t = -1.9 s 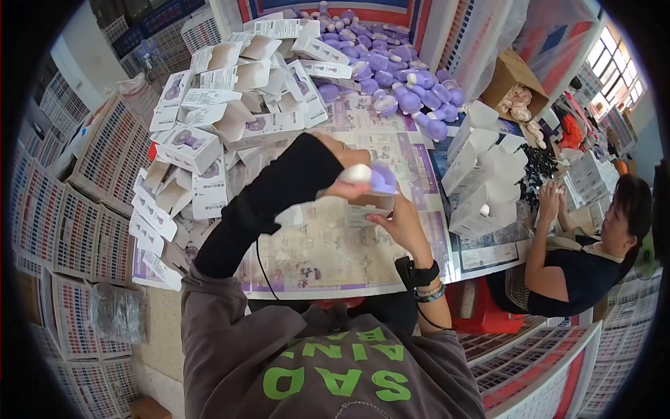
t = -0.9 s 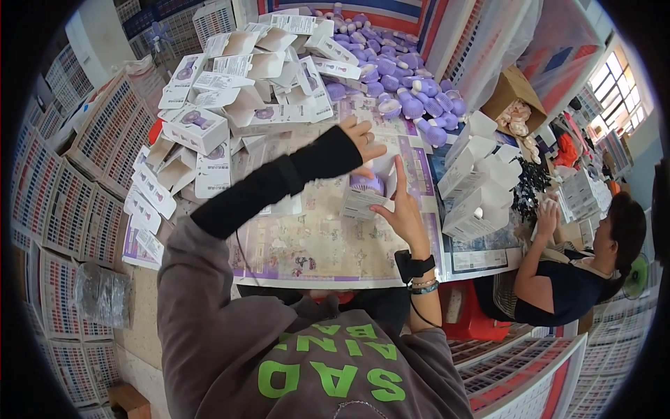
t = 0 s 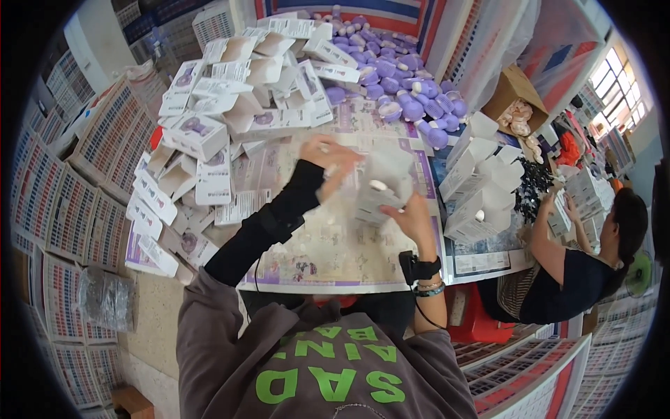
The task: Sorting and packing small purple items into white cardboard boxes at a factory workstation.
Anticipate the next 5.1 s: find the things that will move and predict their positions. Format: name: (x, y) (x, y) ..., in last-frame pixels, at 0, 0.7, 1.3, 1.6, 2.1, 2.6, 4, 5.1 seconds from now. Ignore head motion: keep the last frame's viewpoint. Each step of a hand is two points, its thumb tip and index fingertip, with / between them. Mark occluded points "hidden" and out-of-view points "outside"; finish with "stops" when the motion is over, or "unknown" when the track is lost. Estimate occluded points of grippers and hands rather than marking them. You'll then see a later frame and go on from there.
white cardboard box: (382, 189) (462, 181) (462, 181) (462, 181) (462, 181) (462, 181) (462, 181) hidden
white cardboard box: (335, 72) (349, 76) (336, 95) (335, 98) (383, 78) (348, 208) (369, 195) (495, 213)
purple handheld fan: (390, 109) (390, 109) (385, 115) (381, 146) (413, 147) (362, 186) (372, 210) hidden
left hand: (352, 171)/(360, 163) (353, 74)/(352, 72) (343, 89)/(337, 79) (339, 93)/(340, 91) (385, 116)/(372, 63) (373, 224)/(342, 191) (369, 229)/(360, 190) (479, 223)/(469, 170)
right hand: (386, 208)/(402, 174) (425, 163)/(447, 141) (373, 124)/(385, 114) (374, 129)/(392, 126) (419, 129)/(438, 119) (369, 197)/(407, 184) (368, 229)/(369, 216) (492, 230)/(523, 229)

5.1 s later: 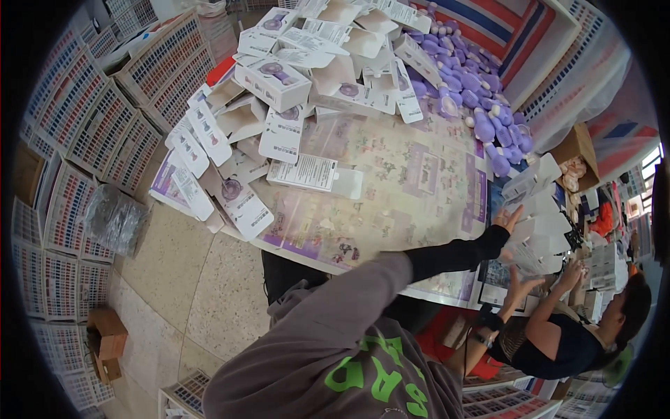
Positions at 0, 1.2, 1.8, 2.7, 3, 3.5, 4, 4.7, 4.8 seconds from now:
white cardboard box: (532, 255) (525, 243) hidden hidden hidden hidden hidden hidden hidden
white cardboard box: (309, 174) (401, 169) (405, 205) (518, 212) hidden hidden hidden hidden hidden
purple handheld fan: hidden (466, 158) (410, 192) (518, 220) hidden hidden hidden hidden hidden
white cardboard box: (404, 92) (404, 92) (404, 92) (404, 92) (400, 91) (440, 151) (419, 177) (408, 203) (421, 206)
purple handheld fan: (448, 105) (448, 105) (448, 105) (448, 105) (448, 105) (434, 110) (465, 141) (404, 202) hidden
left hand: (510, 258)/(519, 206) (404, 206)/(381, 164) (419, 224)/(387, 176) (430, 138)/(438, 123) (410, 106)/(410, 100) (406, 170)/(421, 167) (388, 212)/(419, 178) (392, 229)/(414, 184) (401, 232)/(430, 185)
right hand: (517, 268)/(544, 277) (475, 145)/(486, 134) (418, 201)/(422, 179) (515, 230)/(514, 227) (492, 166)/(501, 158) (429, 107)/(436, 99) (469, 138)/(502, 112) (404, 220)/(410, 192) (406, 228)/(415, 204)

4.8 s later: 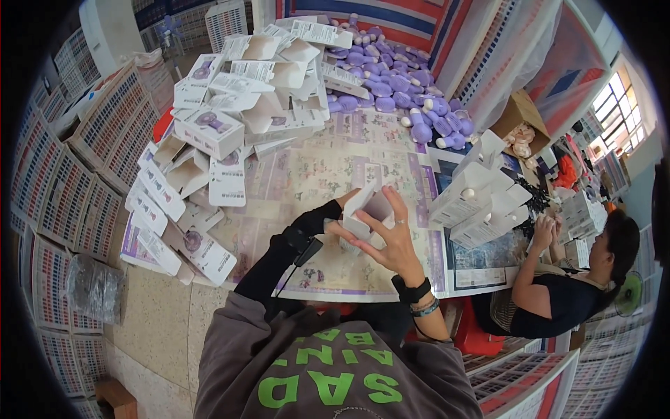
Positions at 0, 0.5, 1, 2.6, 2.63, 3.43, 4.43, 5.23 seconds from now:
white cardboard box: (365, 216) (436, 191) (453, 190) (453, 190) (453, 190) hidden hidden hidden
white cardboard box: hidden hidden (298, 121) (373, 218) (373, 219) (444, 173) hidden hidden
white cardboard box: (288, 124) (288, 124) (288, 124) (288, 124) (288, 124) (275, 137) (367, 234) (369, 227)
left hand: (358, 243)/(376, 192) (380, 170)/(393, 142) (289, 121)/(290, 112) (359, 229)/(366, 193) (358, 229)/(365, 194) (313, 127)/(309, 121) (353, 224)/(366, 205) (359, 261)/(374, 214)
right hand: (360, 239)/(362, 215) (430, 194)/(436, 186) (442, 154)/(466, 151) (389, 214)/(396, 194) (387, 216)/(392, 198) (452, 181)/(449, 172) (399, 129)/(397, 122) (470, 221)/(484, 181)

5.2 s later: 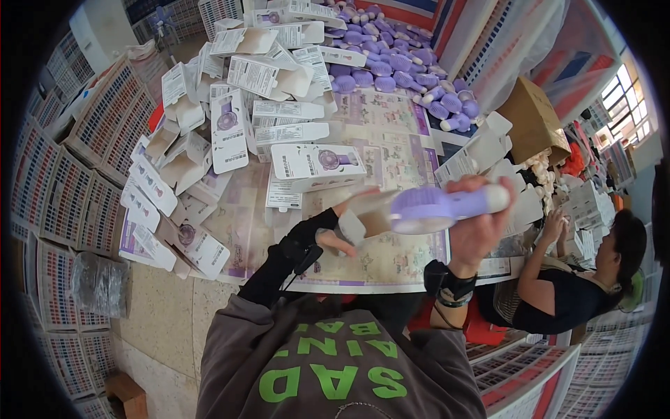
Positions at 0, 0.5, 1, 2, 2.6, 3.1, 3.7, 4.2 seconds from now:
white cardboard box: (368, 217) (352, 219) (363, 220) (483, 190) hidden hidden hidden hidden
purple handheld fan: (440, 207) (361, 224) (360, 233) hidden hidden hidden hidden hidden
white cardboard box: (319, 166) (319, 166) (319, 166) (350, 154) (350, 175) (365, 191) (371, 185) (372, 180)
purple handheld fan: hidden hidden hidden (433, 95) (425, 74) (402, 184) (397, 191) (379, 185)
left hand: (357, 254)/(373, 203) (351, 248)/(342, 196) (355, 249)/(356, 204) (305, 174)/(311, 168) (325, 170)/(316, 161) (363, 203)/(368, 168) (369, 200)/(371, 155) (360, 181)/(375, 149)
right hand: (476, 218)/(492, 174) (385, 230)/(373, 209) (366, 244)/(373, 228) (423, 111)/(424, 94) (447, 76)/(450, 72) (432, 168)/(436, 163) (414, 153)/(425, 160) (377, 188)/(389, 163)

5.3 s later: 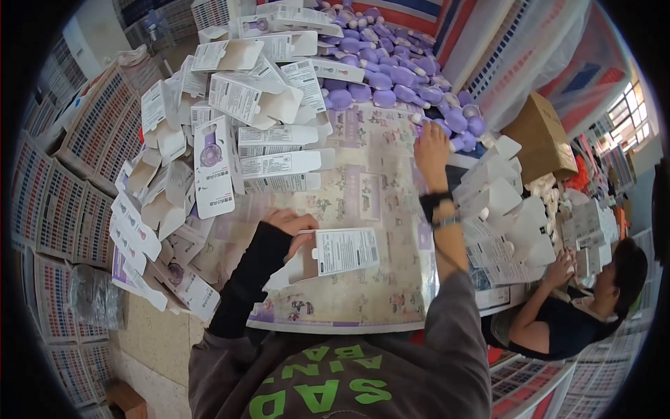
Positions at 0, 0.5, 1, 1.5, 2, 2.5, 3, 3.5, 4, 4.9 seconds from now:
white cardboard box: (337, 252) (323, 250) (331, 273) (343, 265) (352, 236) (456, 196) hidden hidden hidden hidden
purple handheld fan: (431, 126) (411, 164) (350, 266) (350, 262) (351, 253) (470, 199) hidden hidden hidden hidden
white cardboard box: (281, 164) (281, 164) (281, 164) (281, 164) (281, 164) (281, 164) (334, 172) (313, 215) (330, 222) (435, 235)
purple handheld fan: hidden hidden hidden hidden hidden hidden (449, 129) (434, 134) (343, 228) hidden
left hand: (308, 233)/(308, 222) (348, 235)/(365, 221) (327, 267)/(319, 235) (359, 273)/(322, 237) (352, 266)/(338, 216) (326, 172)/(328, 155) (320, 195)/(305, 163) (321, 242)/(295, 209) (330, 246)/(313, 208) (415, 255)/(412, 219)
right hand: (420, 141)/(431, 122) (404, 136)/(403, 124) (392, 263)/(373, 237) (374, 234)/(368, 225) (356, 263)/(361, 241) (462, 214)/(465, 206) (430, 128)/(440, 124) (424, 141)/(430, 137) (395, 227)/(391, 206) (424, 257)/(425, 248)

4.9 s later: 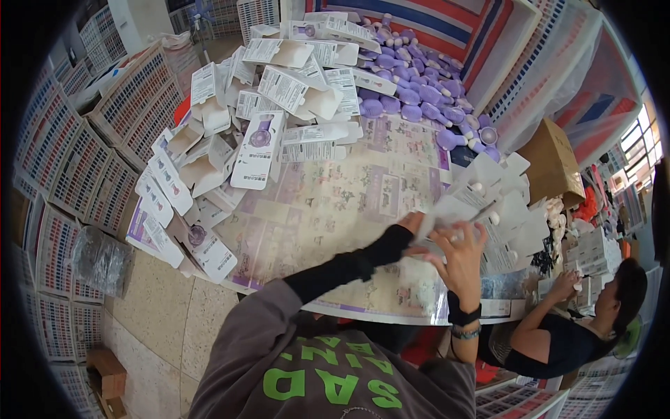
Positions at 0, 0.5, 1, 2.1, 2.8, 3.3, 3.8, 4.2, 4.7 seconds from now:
white cardboard box: (445, 228) (499, 238) (500, 257) hidden hidden hidden hidden hidden hidden
white cardboard box: (318, 134) (334, 133) (348, 164) (399, 228) (417, 228) (426, 221) (463, 221) (495, 228) (497, 233)
purple handheld fan: hidden hidden (383, 108) (416, 226) (429, 221) (435, 225) hidden hidden hidden
purple handheld fan: (450, 139) (450, 139) (450, 139) (450, 139) (450, 139) (450, 139) (450, 139) (458, 145) (433, 174)
left hand: (424, 252)/(425, 218) (325, 139)/(324, 130) (337, 187)/(325, 161) (379, 254)/(376, 213) (396, 255)/(393, 214) (397, 255)/(400, 217) (424, 164)/(435, 151) (453, 165)/(459, 146) (422, 185)/(431, 170)
right hand: (433, 247)/(436, 238) (499, 244)/(504, 238) (368, 118)/(361, 107) (435, 237)/(448, 216) (452, 212)/(454, 202) (408, 240)/(414, 221) (466, 239)/(465, 239) (489, 250)/(488, 252) (447, 176)/(449, 166)

